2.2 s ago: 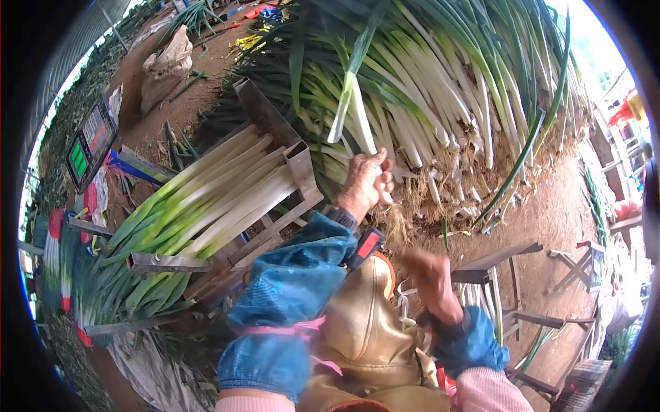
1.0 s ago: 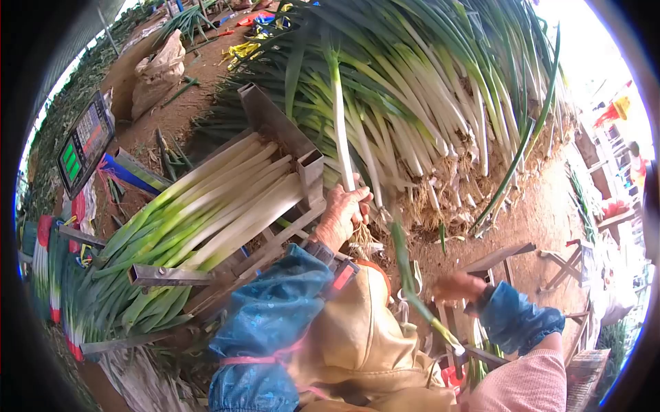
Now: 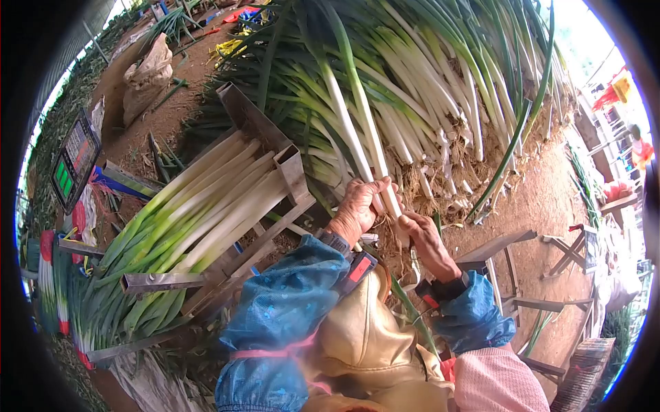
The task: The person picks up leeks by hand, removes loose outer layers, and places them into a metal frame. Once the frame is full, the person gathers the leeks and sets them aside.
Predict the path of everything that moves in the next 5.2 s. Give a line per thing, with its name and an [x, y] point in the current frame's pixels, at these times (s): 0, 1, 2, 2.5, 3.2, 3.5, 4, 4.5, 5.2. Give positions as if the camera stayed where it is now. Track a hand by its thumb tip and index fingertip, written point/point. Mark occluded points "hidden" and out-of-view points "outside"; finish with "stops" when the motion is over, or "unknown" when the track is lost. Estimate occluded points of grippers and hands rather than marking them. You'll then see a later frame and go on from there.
bunch of leeks: [349, 103] [348, 113] [341, 104] [348, 114] [357, 122] [354, 119] [360, 175] [200, 183] [147, 222]
left hand: [386, 178]/[389, 179] [377, 171]/[378, 169] [386, 207]/[390, 202] [394, 195]/[393, 194] [401, 220]/[394, 228] [415, 241]/[402, 246] [328, 138]/[370, 143] [58, 218]/[88, 161] [119, 236]/[117, 226]
right hand: [397, 221]/[392, 225] [427, 271]/[423, 278] [428, 125]/[434, 118] [400, 282]/[403, 267] [410, 245]/[396, 212] [397, 223]/[394, 199] [447, 364]/[440, 320] [436, 362]/[434, 307] [236, 153]/[215, 146]

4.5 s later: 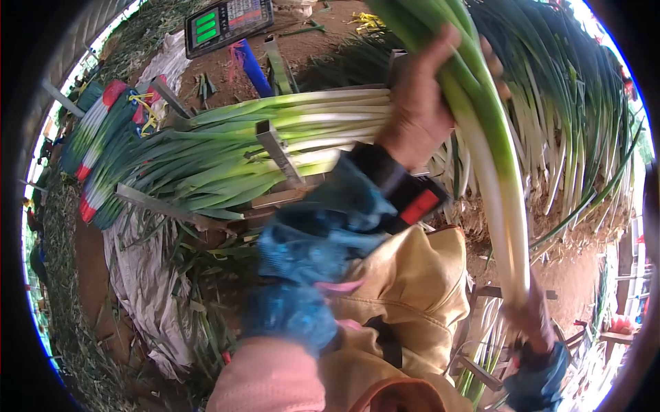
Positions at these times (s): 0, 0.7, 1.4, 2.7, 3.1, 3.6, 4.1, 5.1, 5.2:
bunch of leeks: [474, 98] [276, 108] [279, 92] [315, 93] [305, 96] [305, 96] [305, 96] hidden hidden
bunch of leeks: hidden hidden hidden hidden [520, 106] [497, 94] [479, 113] [472, 141] [471, 143]
left hand: [450, 29]/[467, 35] [260, 96]/[257, 90] [239, 94]/[243, 79] [276, 97]/[276, 91] [241, 90]/[241, 90] [337, 108]/[342, 98] [481, 187]/[483, 193] [480, 184]/[476, 193] [480, 185]/[477, 193]
right hand: [504, 309]/[513, 267] [387, 103]/[373, 88] [345, 85]/[339, 76] [373, 80]/[376, 68] [518, 145]/[521, 134] [509, 135]/[506, 128] [499, 150]/[486, 147] [482, 113]/[481, 109] [479, 116]/[478, 110]

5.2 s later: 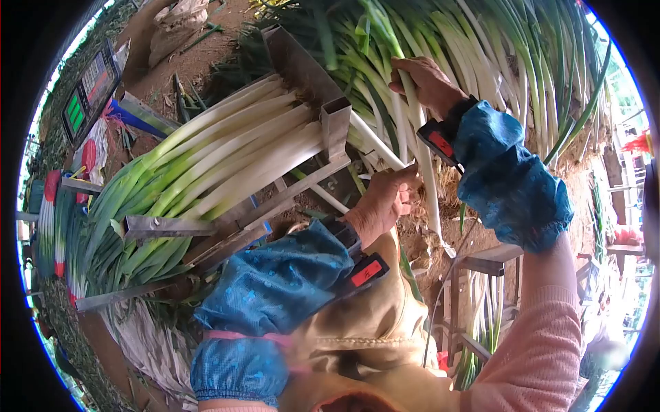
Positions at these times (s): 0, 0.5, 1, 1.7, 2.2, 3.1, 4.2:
bunch of leeks: [387, 113] [379, 109] [367, 129] [377, 124] [383, 126] [457, 185] [191, 148]
left hand: [414, 168]/[414, 179] [414, 176]/[414, 175] [437, 198]/[437, 197] [421, 193]/[415, 190] [414, 198]/[407, 201] [471, 160]/[472, 158] [111, 190]/[126, 178]
right hand: [393, 71]/[391, 62] [433, 205]/[428, 196] [408, 195]/[401, 183] [394, 150]/[386, 158] [418, 162]/[404, 161] [508, 388]/[512, 358] [259, 87]/[239, 81]

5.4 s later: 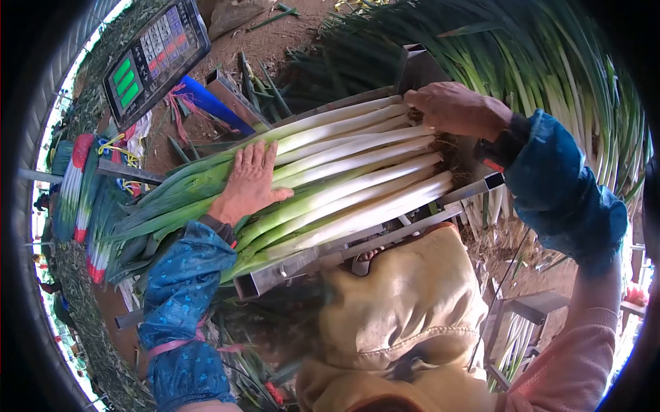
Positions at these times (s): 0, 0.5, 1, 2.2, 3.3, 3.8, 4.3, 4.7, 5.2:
bunch of leeks: [284, 157] [273, 154] [256, 145] [256, 145] hidden hidden hidden hidden hidden
bunch of leeks: hidden hidden hidden hidden [547, 210] [552, 212] [532, 190] [548, 219] [555, 248]
left hand: [288, 191]/[272, 142] [286, 221]/[278, 182] [224, 249]/[211, 220] [544, 272]/[543, 258] [549, 260]/[548, 260] [548, 266]/[549, 262] [544, 268]/[541, 264] [540, 263]/[535, 251] [543, 269]/[540, 258]
right hand: [422, 118]/[414, 105] [414, 168]/[412, 160] [535, 174]/[548, 161] [546, 222]/[542, 210] [536, 346]/[553, 332] [534, 358]/[544, 344] [518, 266]/[517, 261] [539, 310]/[534, 291] [509, 356]/[514, 344]

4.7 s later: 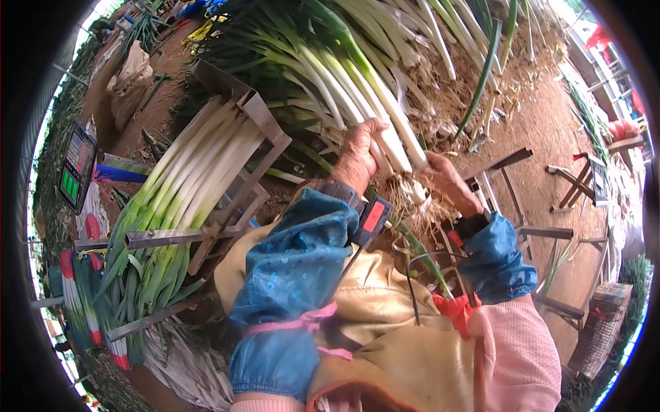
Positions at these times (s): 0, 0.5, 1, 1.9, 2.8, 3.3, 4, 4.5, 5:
bunch of leeks: [351, 82] [357, 94] [358, 94] [355, 93] [353, 95] [352, 91] [380, 154] [194, 151] [109, 211]
left hand: [384, 126]/[382, 121] [384, 126]/[389, 122] [389, 124]/[391, 120] [391, 126]/[386, 121] [386, 128]/[385, 122] [403, 154]/[411, 156] [373, 128]/[394, 128] [78, 208]/[98, 149] [79, 266]/[86, 248]
right hand: [429, 172]/[415, 158] [415, 243]/[413, 225] [402, 220]/[405, 207] [415, 219]/[413, 203] [422, 197]/[410, 173] [412, 205]/[398, 179] [438, 320]/[441, 255] [417, 293]/[403, 238] [160, 141]/[138, 141]

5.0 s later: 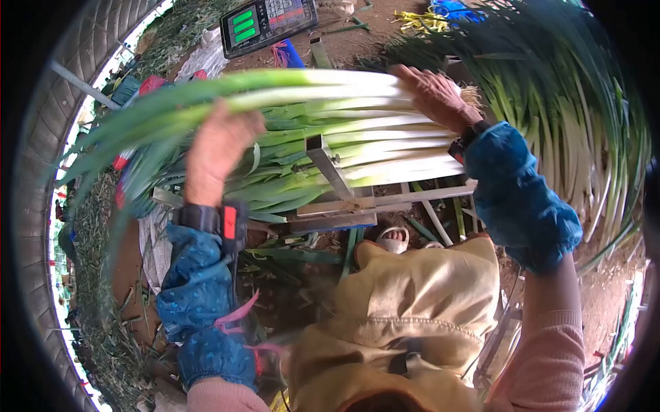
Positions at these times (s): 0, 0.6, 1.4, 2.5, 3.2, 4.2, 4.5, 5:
bunch of leeks: [278, 88] [332, 112] [317, 112] stops
left hand: [214, 103]/[240, 95] [332, 129]/[322, 100] [310, 192]/[312, 169] [259, 191]/[275, 192] [278, 194]/[265, 185] [318, 185]/[318, 173] [319, 190]/[322, 178] [276, 215]/[268, 209]
right hand: [418, 98]/[400, 74] [433, 117]/[424, 108] [450, 173]/[439, 158] [430, 171]/[427, 155] [430, 168]/[416, 151] [432, 176]/[422, 155] [428, 177]/[424, 168] [425, 176]/[420, 170]

